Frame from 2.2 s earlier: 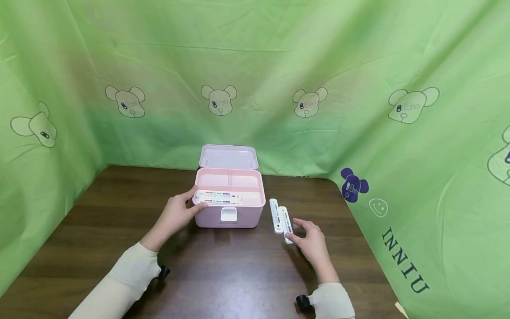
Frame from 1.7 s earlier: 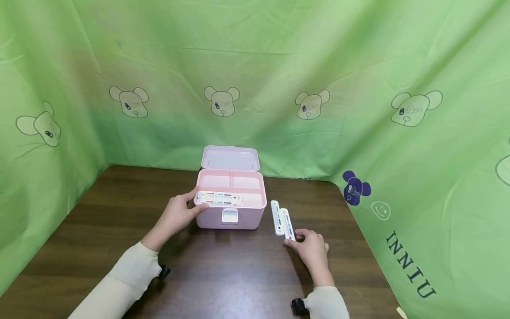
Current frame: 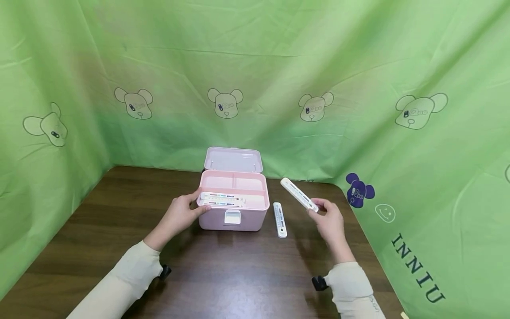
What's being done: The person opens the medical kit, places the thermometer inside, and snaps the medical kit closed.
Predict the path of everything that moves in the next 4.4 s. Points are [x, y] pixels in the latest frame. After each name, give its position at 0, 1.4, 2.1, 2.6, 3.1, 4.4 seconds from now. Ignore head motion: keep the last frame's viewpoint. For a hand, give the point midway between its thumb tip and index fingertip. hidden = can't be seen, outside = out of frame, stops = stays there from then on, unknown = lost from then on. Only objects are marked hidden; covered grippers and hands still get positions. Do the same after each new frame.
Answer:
thermometer in white case: [300, 195] [258, 199] [249, 200] [238, 201] [231, 202] [223, 203]
right hand: [323, 205] [283, 197] [275, 198] [267, 200] [260, 202] [254, 203]

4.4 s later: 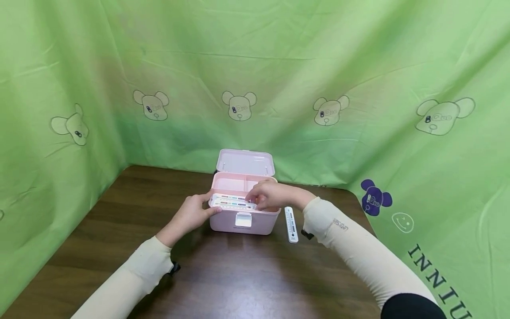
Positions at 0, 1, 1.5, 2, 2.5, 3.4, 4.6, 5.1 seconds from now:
thermometer in white case: [291, 224] [291, 224] [291, 224] [291, 224] [292, 224] [292, 224] [309, 211] [307, 199]
right hand: [265, 206] [308, 188] [315, 211] [313, 223] [309, 233] [307, 238] [337, 223] [336, 207]

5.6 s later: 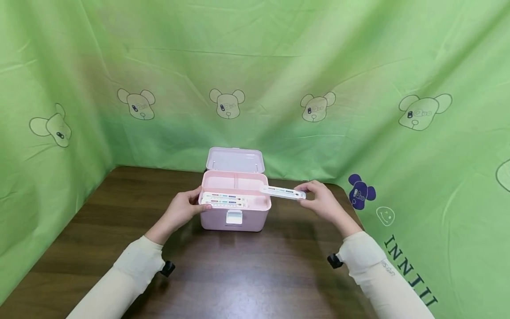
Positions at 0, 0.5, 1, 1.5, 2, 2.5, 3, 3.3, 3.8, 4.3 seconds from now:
thermometer in white case: [283, 192] [270, 193] [259, 192] [256, 192] [247, 192] [234, 195] [231, 194] [226, 195] stops
right hand: [310, 195] [298, 192] [286, 190] [284, 190] [276, 192] [264, 195] [260, 197] [257, 197] stops

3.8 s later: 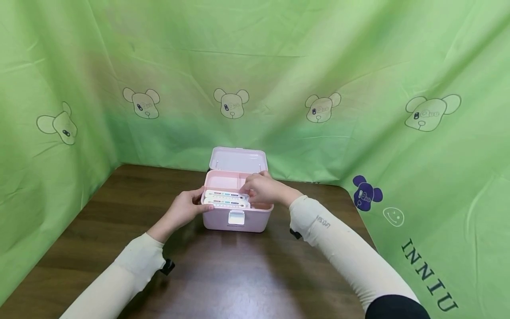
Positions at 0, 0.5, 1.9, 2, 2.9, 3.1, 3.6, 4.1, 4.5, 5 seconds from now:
left hand: [224, 196] [225, 196] [223, 167] [224, 167] [223, 166] [223, 165] [223, 164] [222, 165] [217, 162] [219, 167]
right hand: [259, 198] [259, 196] [284, 172] [284, 173] [280, 173] [280, 171] [281, 170] [282, 170] [281, 172] [287, 173]

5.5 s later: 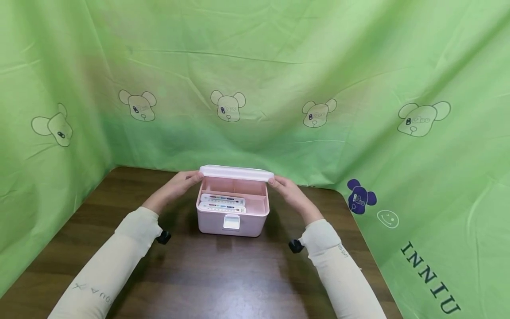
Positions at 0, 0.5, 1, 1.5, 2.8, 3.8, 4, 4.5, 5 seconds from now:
left hand: [217, 173] [216, 178] [216, 181] [216, 192] [221, 191] [224, 193] stops
right hand: [280, 178] [281, 185] [282, 188] [280, 199] [280, 198] [277, 204] [266, 209] [245, 212] [246, 212]

